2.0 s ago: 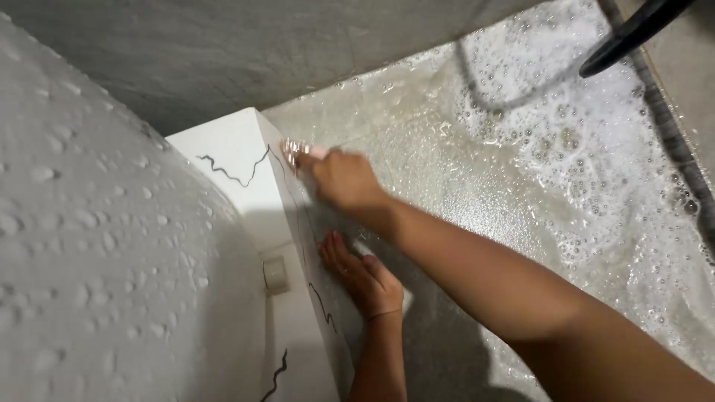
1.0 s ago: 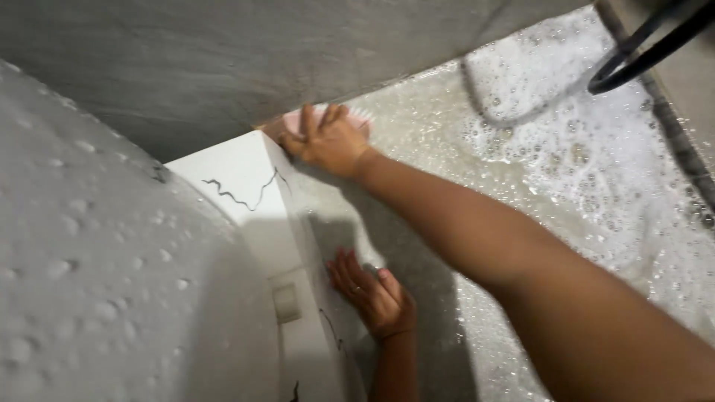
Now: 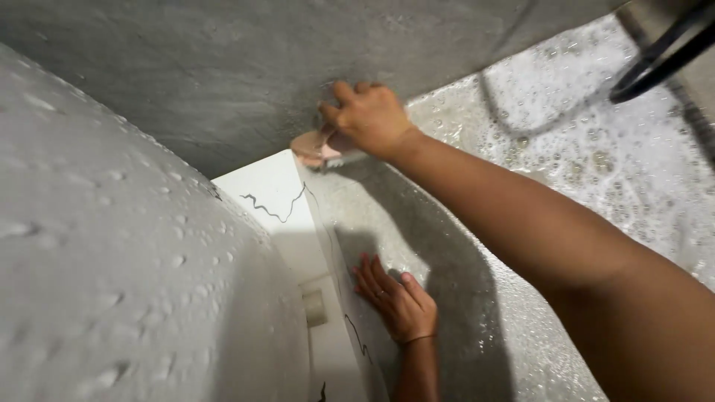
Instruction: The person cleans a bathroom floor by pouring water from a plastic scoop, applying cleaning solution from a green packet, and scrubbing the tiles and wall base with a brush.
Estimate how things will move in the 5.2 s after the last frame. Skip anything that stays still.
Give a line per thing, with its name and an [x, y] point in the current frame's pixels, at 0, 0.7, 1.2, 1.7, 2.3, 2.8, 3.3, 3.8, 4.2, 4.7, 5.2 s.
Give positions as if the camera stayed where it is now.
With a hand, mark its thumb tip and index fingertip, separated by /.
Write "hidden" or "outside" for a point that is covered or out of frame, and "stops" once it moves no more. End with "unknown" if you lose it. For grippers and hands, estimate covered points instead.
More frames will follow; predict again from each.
pink scrub brush: [333, 145] [475, 293] [497, 263] [667, 205] [440, 182] [386, 134] [325, 162] [310, 145] [372, 73] [352, 133] [405, 129]
left hand: [405, 273]/[375, 258] [409, 293]/[387, 263] [445, 296]/[436, 261] [457, 273]/[451, 240] [398, 265]/[398, 238] [367, 253]/[355, 229] [363, 251]/[357, 225] [383, 260]/[371, 234] [395, 249]/[386, 226] [423, 220]/[402, 202] [423, 223]/[401, 203]
right hand: [343, 134]/[332, 118] [478, 327]/[469, 279] [509, 287]/[506, 249] [641, 247]/[634, 157] [464, 207]/[448, 187] [394, 159]/[378, 134] [339, 178]/[319, 156] [328, 158]/[303, 149] [400, 95]/[360, 94] [361, 143]/[340, 134] [415, 141]/[396, 125]

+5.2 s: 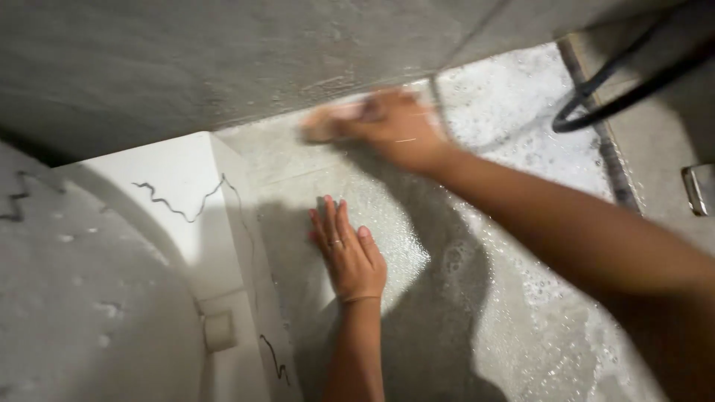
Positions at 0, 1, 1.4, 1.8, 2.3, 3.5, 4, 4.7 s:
pink scrub brush: [352, 118] [382, 90] [365, 99] [294, 108] [313, 110] [360, 178] [337, 131] [480, 250]
left hand: [361, 226]/[340, 201] [364, 223]/[341, 200] [362, 229]/[339, 202] [360, 227]/[338, 201] [360, 224]/[338, 197] [361, 227]/[340, 199] [361, 230]/[324, 201] [390, 245]/[365, 210]
right hand: [362, 134]/[343, 112] [386, 97]/[345, 99] [364, 107]/[327, 101] [288, 121]/[254, 110] [317, 130]/[304, 114] [372, 193]/[359, 156] [345, 166]/[330, 128] [493, 253]/[490, 228]

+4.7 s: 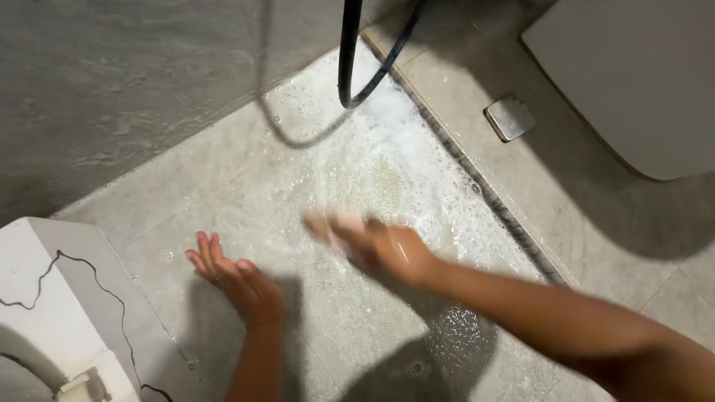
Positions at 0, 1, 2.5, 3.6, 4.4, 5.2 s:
pink scrub brush: [344, 232] [465, 176] [374, 177] [407, 127] [415, 124] [442, 187]
left hand: [241, 259]/[217, 236] [355, 230]/[342, 201] [338, 245]/[326, 212] [328, 244]/[316, 214] [343, 247]/[330, 217] [262, 271]/[242, 244]
right hand: [354, 230]/[347, 210] [466, 193]/[449, 166] [407, 140]/[417, 148] [405, 128]/[410, 115] [412, 135]/[412, 109] [440, 180]/[442, 166]

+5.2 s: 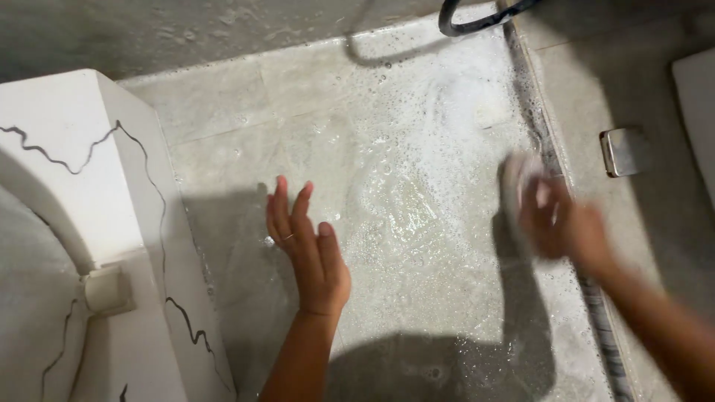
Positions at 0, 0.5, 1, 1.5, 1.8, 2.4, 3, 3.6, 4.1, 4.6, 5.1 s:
pink scrub brush: [525, 201] [460, 128] [300, 133] [209, 188] [225, 142] [249, 134] [346, 72] [414, 86] [459, 110] [518, 120] [528, 126]
left hand: [330, 221]/[315, 185] [340, 224]/[328, 189] [261, 239]/[248, 199] [204, 292]/[203, 239] [230, 273]/[198, 235] [287, 190]/[260, 162] [302, 176]/[273, 151] [309, 179]/[282, 155] [311, 177]/[289, 150] [317, 181]/[297, 152] [320, 173]/[300, 148]
right hand: [528, 193]/[533, 178] [449, 137]/[457, 117] [311, 164]/[312, 149] [223, 211]/[202, 179] [237, 143]/[234, 132] [264, 152]/[254, 125] [346, 81]/[353, 77] [426, 83]/[434, 90] [465, 108]/[470, 87] [514, 112]/[515, 111] [522, 130]/[534, 115]

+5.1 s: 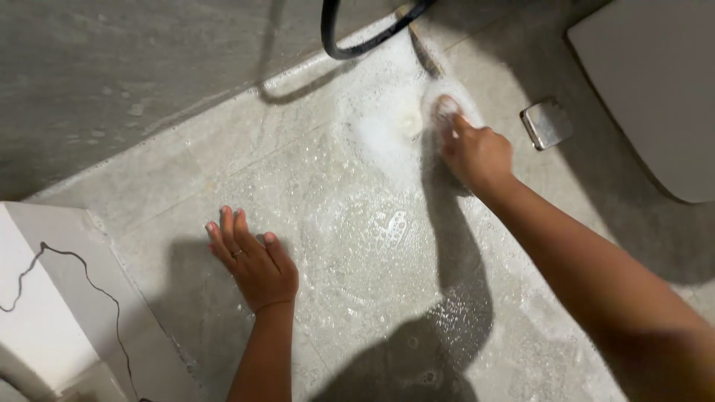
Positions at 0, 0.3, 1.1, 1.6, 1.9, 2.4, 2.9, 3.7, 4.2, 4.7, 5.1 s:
pink scrub brush: [452, 134] [435, 111] [368, 88] [317, 95] [348, 80] [337, 103] [278, 92] [418, 52] [411, 50] [421, 64] [442, 103]
right hand: [448, 140]/[456, 122] [429, 100]/[434, 86] [364, 55]/[387, 51] [327, 58]/[346, 60] [352, 49]/[373, 54] [336, 121]/[335, 74] [300, 99]/[275, 91] [414, 56]/[410, 44] [404, 65]/[395, 53] [425, 83]/[421, 55] [441, 117]/[435, 92]

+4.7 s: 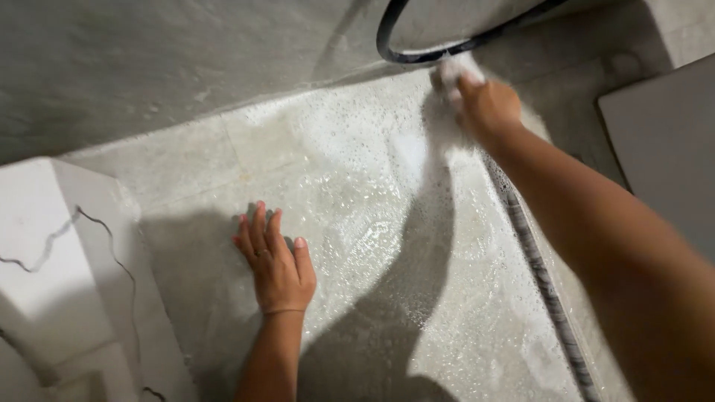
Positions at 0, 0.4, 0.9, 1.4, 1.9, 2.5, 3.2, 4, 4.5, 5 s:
pink scrub brush: [464, 95] [476, 136] [506, 207] [541, 258] [456, 208] [441, 135] [455, 201] [484, 180] [423, 157] [479, 174]
right hand: [463, 114]/[465, 86] [474, 149]/[472, 124] [497, 213]/[498, 183] [532, 263]/[546, 227] [453, 213]/[460, 186] [435, 137]/[454, 129] [447, 208]/[447, 172] [474, 182]/[488, 165] [418, 166]/[418, 141] [473, 169]/[480, 167]

